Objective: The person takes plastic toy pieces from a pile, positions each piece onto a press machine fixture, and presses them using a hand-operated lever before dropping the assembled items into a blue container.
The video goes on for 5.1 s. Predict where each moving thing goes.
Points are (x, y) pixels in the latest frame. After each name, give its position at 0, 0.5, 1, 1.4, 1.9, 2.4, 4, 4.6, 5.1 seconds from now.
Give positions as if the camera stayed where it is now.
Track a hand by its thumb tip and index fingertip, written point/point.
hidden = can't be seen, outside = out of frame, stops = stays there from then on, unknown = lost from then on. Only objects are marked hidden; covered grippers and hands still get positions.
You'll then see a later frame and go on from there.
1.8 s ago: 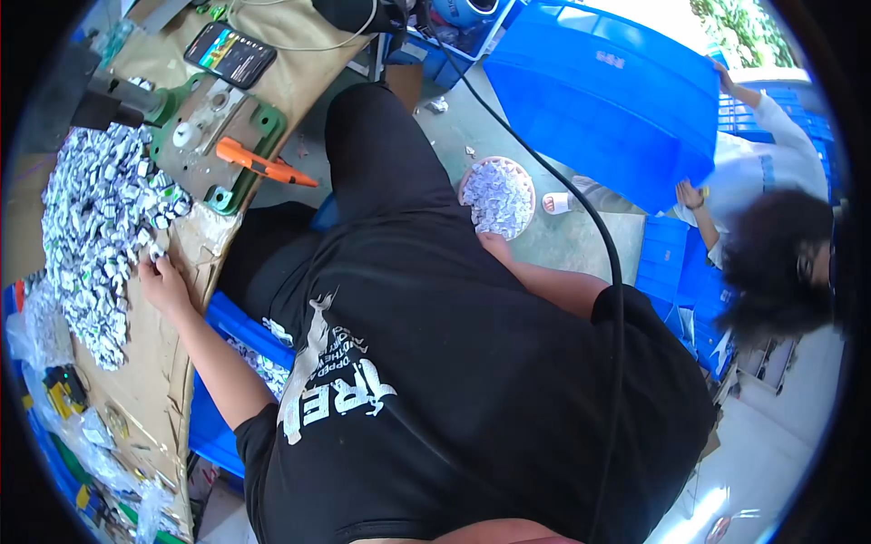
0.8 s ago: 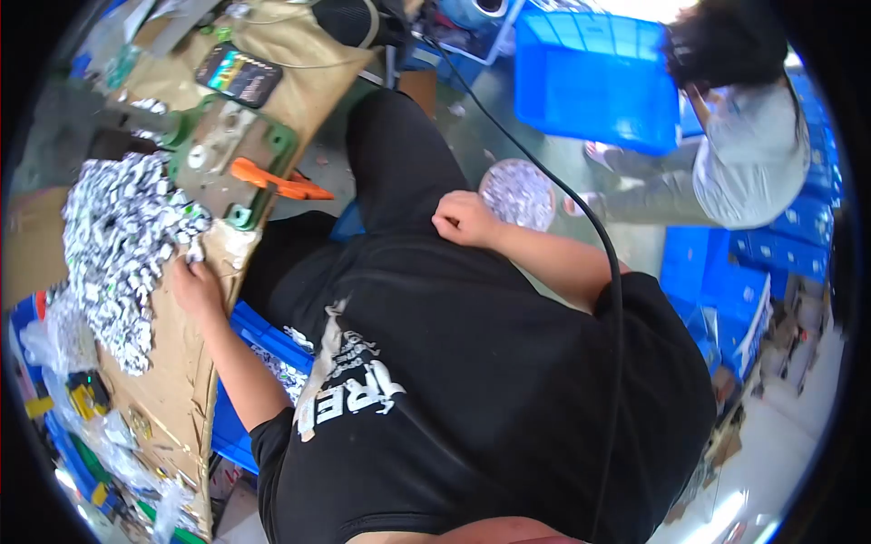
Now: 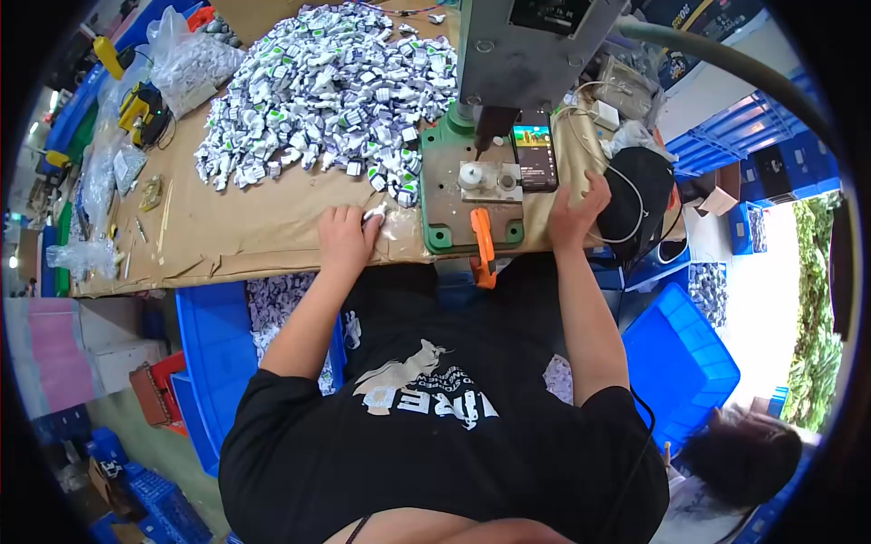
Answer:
metal press lever with red grip: (735, 65) (735, 65) (735, 65) (699, 46) (716, 122) (721, 152) hidden hidden hidden
white and purple toy piece: (376, 214) (411, 192) (463, 155) (481, 166) (479, 167) (478, 168) hidden hidden hidden
left hand: (378, 220)/(365, 217) (403, 186)/(411, 180) (470, 157)/(465, 164) (478, 169)/(466, 168) (478, 171)/(465, 171) (480, 174)/(467, 169) (404, 208)/(399, 180) (399, 203)/(397, 179) (394, 201)/(395, 177)
right hand: (566, 185)/(582, 174) (537, 179)/(550, 157) (790, 183)/(791, 127) unknown

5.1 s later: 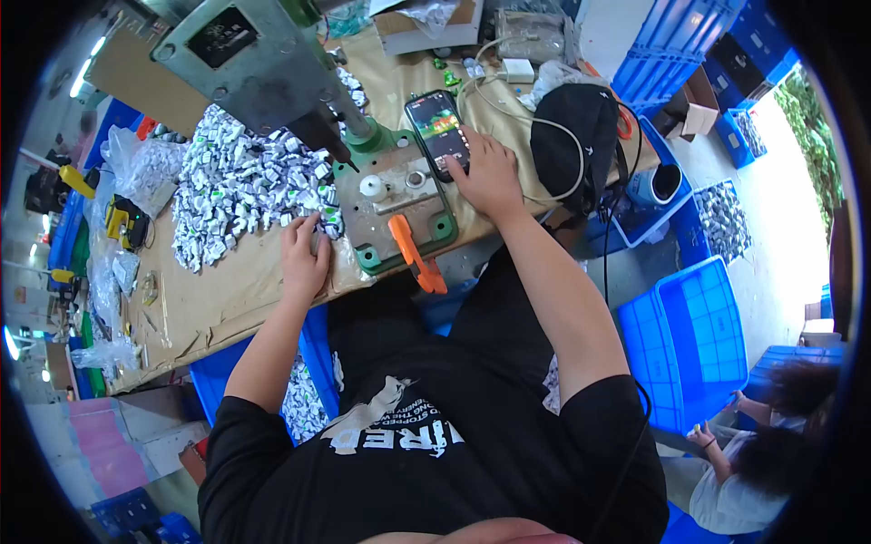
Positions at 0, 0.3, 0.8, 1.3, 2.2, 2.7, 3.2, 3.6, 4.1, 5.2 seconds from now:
white and purple toy piece: hidden hidden hidden hidden hidden hidden (298, 240) (283, 249) (277, 251) (365, 177)
left hand: (323, 238)/(315, 215) (322, 240)/(315, 217) (322, 240)/(313, 215) (323, 239)/(310, 221) (320, 238)/(311, 239) (311, 239)/(305, 241) (295, 241)/(292, 243) (274, 244)/(273, 242) (274, 247)/(276, 239) (363, 178)/(367, 185)

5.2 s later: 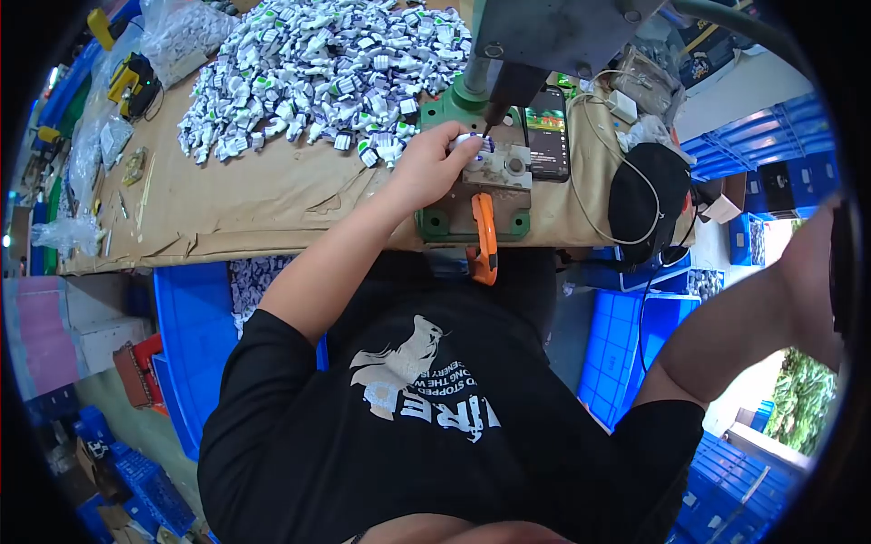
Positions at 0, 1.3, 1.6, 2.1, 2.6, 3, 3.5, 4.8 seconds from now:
metal press lever with red grip: (755, 33) (791, 172) (772, 61) (730, 17) (730, 17) (730, 17) (730, 17) (746, 50)
white and purple toy piece: hidden hidden hidden hidden (336, 154) (403, 133) (475, 137) (485, 145)
left hand: (476, 143)/(471, 150) (482, 153)/(471, 150) (473, 157)/(467, 149) (344, 196)/(338, 197) (328, 168)/(322, 172) (409, 131)/(414, 134) (478, 142)/(472, 144) (477, 154)/(470, 146)

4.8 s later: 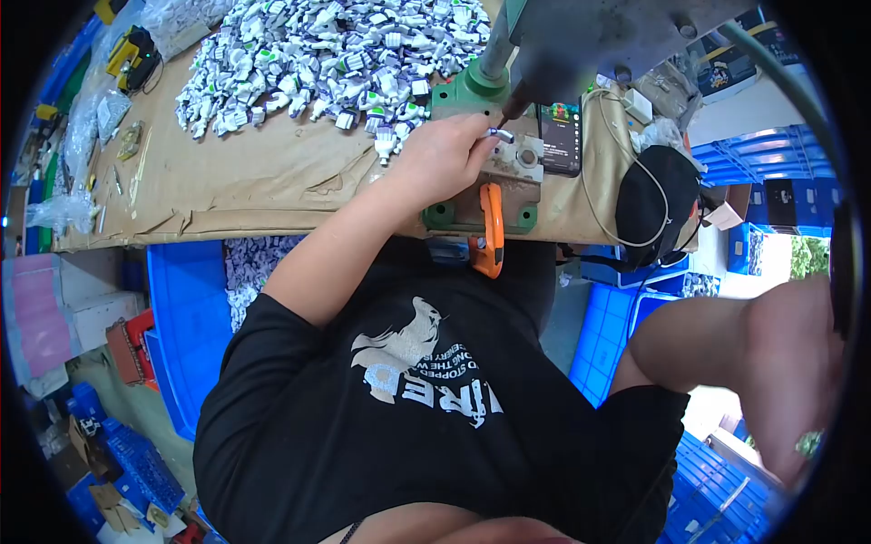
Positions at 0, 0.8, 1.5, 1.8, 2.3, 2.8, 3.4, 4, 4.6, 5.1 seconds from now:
metal press lever with red grip: (787, 86) (750, 28) (750, 28) hidden hidden hidden (804, 179) (763, 42) stops
white and purple toy piece: hidden (391, 133) (465, 130) (480, 128) (484, 132) (499, 135) (500, 138) (307, 238) hidden hidden
white and purple toy piece: hidden hidden hidden hidden hidden hidden hidden (408, 159) (407, 153) (479, 121)
left hand: (490, 144)/(483, 134) (402, 139)/(376, 146) (476, 129)/(454, 129) (496, 132)/(485, 130) (499, 142)/(478, 140) (500, 139)/(479, 138) (497, 146)/(481, 141) (341, 207)/(334, 209) (414, 155)/(422, 151) (486, 125)/(477, 130)

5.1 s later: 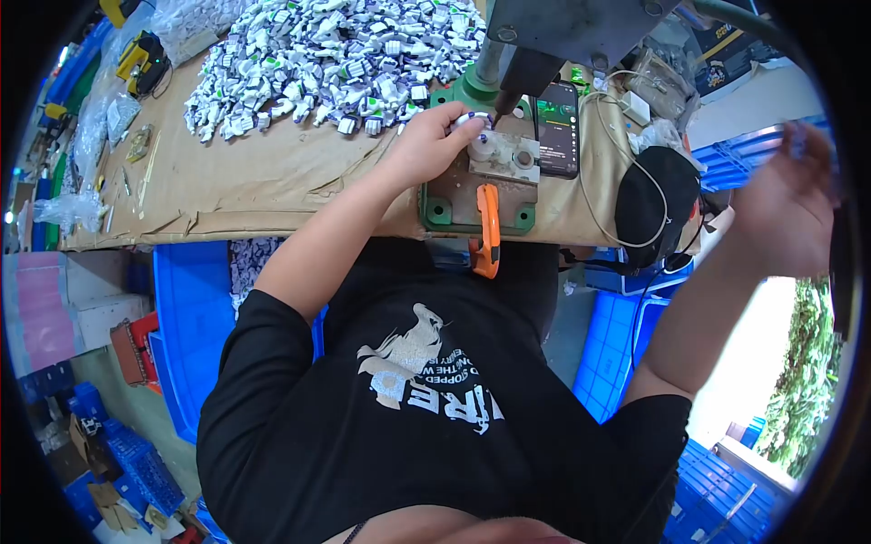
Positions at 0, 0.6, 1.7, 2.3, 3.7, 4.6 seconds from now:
metal press lever with red grip: (751, 26) (770, 66) (752, 24) (752, 24) (790, 96) hidden
white and purple toy piece: (474, 122) (493, 136) (467, 144) hidden hidden hidden
white and purple toy piece: hidden hidden hidden (409, 137) (494, 135) (313, 242)
left hand: (481, 126)/(473, 132) (492, 141)/(474, 138) (467, 157)/(455, 143) (414, 149)/(403, 130) (492, 141)/(474, 139) (353, 201)/(355, 201)

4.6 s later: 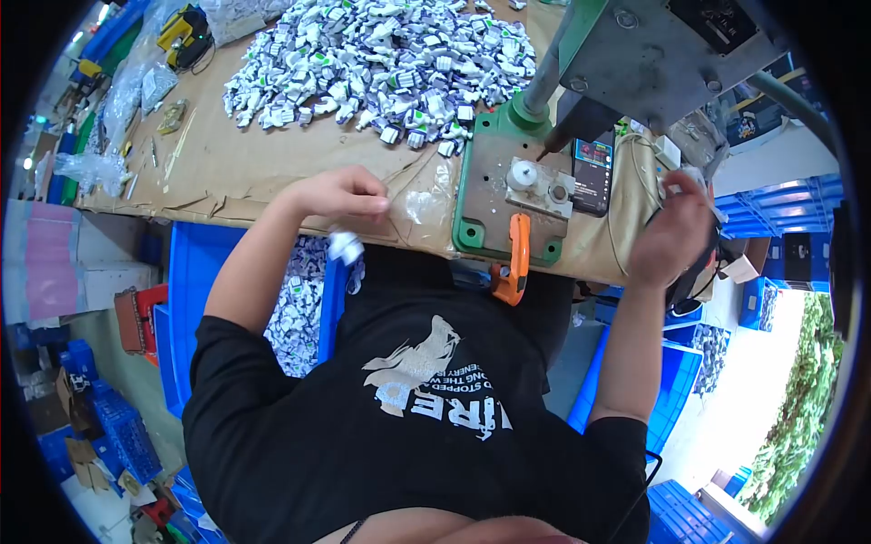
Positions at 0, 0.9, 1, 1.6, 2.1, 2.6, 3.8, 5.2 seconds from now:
metal press lever with red grip: (796, 106) (796, 106) (796, 106) (811, 205) (824, 252) (802, 114) (802, 114) (783, 279)
white and purple toy piece: hidden (524, 155) (530, 158) (536, 170) (532, 172) (446, 178) hidden hidden
white and purple toy piece: hidden hidden hidden hidden hidden hidden (494, 163) (535, 168)
left hand: (389, 212)/(391, 212) (530, 165)/(518, 165) (532, 166)/(523, 166) (533, 172)/(514, 169) (536, 179)/(524, 166) (447, 189)/(443, 181) (498, 145)/(499, 151) (529, 175)/(520, 167)
right hand: (695, 205)/(683, 176) (812, 238)/(797, 192) unknown

